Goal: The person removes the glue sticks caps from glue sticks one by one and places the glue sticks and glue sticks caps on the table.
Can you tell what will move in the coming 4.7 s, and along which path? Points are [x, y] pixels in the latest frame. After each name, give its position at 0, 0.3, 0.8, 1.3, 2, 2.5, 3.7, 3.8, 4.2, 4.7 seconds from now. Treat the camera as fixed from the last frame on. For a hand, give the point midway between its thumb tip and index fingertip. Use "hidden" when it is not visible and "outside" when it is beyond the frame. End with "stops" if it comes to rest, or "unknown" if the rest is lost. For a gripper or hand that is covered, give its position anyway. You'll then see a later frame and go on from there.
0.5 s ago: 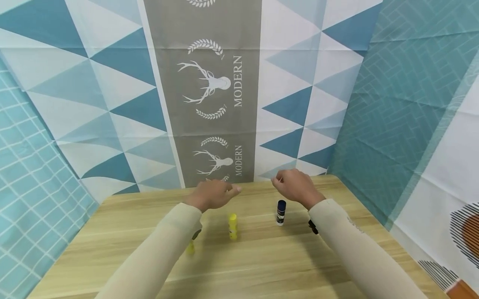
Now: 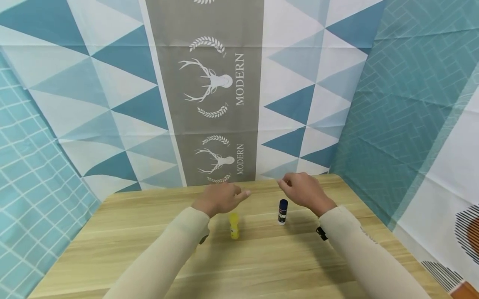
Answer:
left hand: [241, 199] [243, 200] [247, 203] [252, 206] [262, 211] [269, 216] [274, 204] stops
right hand: [277, 187] [282, 193] [279, 194] [276, 201] [278, 213] [277, 217] [271, 214] stops

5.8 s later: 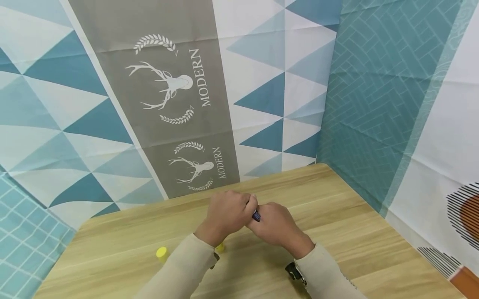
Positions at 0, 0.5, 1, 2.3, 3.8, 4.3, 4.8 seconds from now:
dark blue glue stick: [257, 218] [257, 218] [257, 219] [260, 216] [267, 212] stops
dark blue glue stick cap: [248, 204] [247, 203] [247, 203] [247, 205] [264, 244] [269, 249] [271, 258]
left hand: [242, 206] [242, 206] [242, 206] [245, 208] [260, 250] [267, 257] [266, 266]
right hand: [248, 223] [248, 223] [250, 224] [254, 224] [261, 218] stops

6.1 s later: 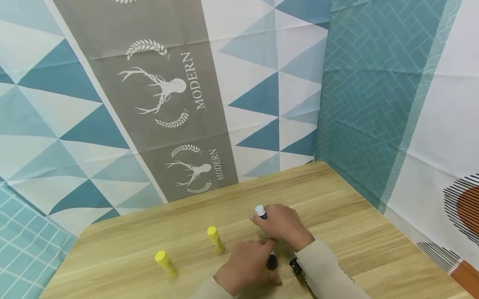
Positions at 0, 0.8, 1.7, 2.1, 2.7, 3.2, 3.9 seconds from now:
left hand: [276, 266] [272, 270] [271, 258] [268, 258] [264, 258] [260, 259] [247, 263]
right hand: [256, 222] [254, 225] [255, 228] [257, 229] [257, 226] [256, 217] [246, 219]

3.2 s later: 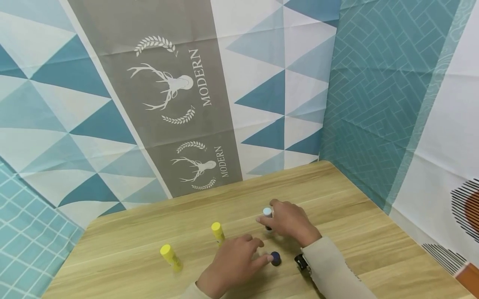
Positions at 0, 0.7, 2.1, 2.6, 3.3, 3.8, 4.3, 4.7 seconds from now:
left hand: [263, 255] [251, 259] [228, 280] [226, 282] [222, 290] [220, 290] [217, 277] [207, 259]
right hand: [260, 215] [251, 216] [228, 257] [220, 244] [212, 248] [209, 247] [212, 245] [217, 247]

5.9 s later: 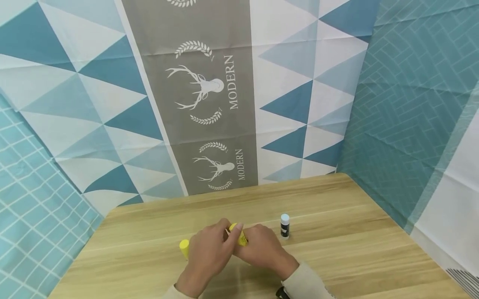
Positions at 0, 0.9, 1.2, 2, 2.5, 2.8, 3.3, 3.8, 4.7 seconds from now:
yellow glue stick cap: [234, 228] [231, 238] [232, 237] [229, 238] [229, 236] [230, 234] [231, 231] [231, 229] hidden
left hand: [232, 234] [232, 242] [232, 241] [225, 241] [225, 241] [225, 238] [225, 236] stops

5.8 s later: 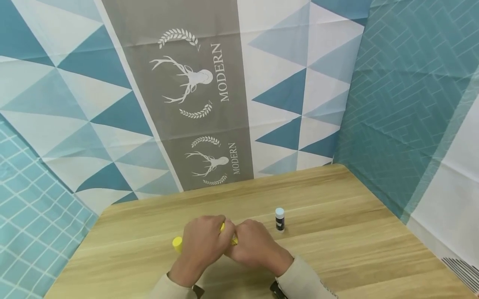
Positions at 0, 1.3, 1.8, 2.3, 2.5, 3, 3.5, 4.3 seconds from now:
yellow glue stick: [234, 240] [235, 234] [235, 234] [238, 232] [234, 235] [237, 232] stops
yellow glue stick cap: [222, 227] [226, 219] [226, 217] [189, 199] [197, 208] [204, 212] [207, 214] [212, 213]
left hand: [215, 232] [217, 223] [216, 222] [187, 204] [191, 212] [200, 214] [205, 216] [211, 215]
right hand: [225, 247] [229, 242] [228, 241] [237, 245] [231, 247] [234, 243] [234, 242] [235, 238]

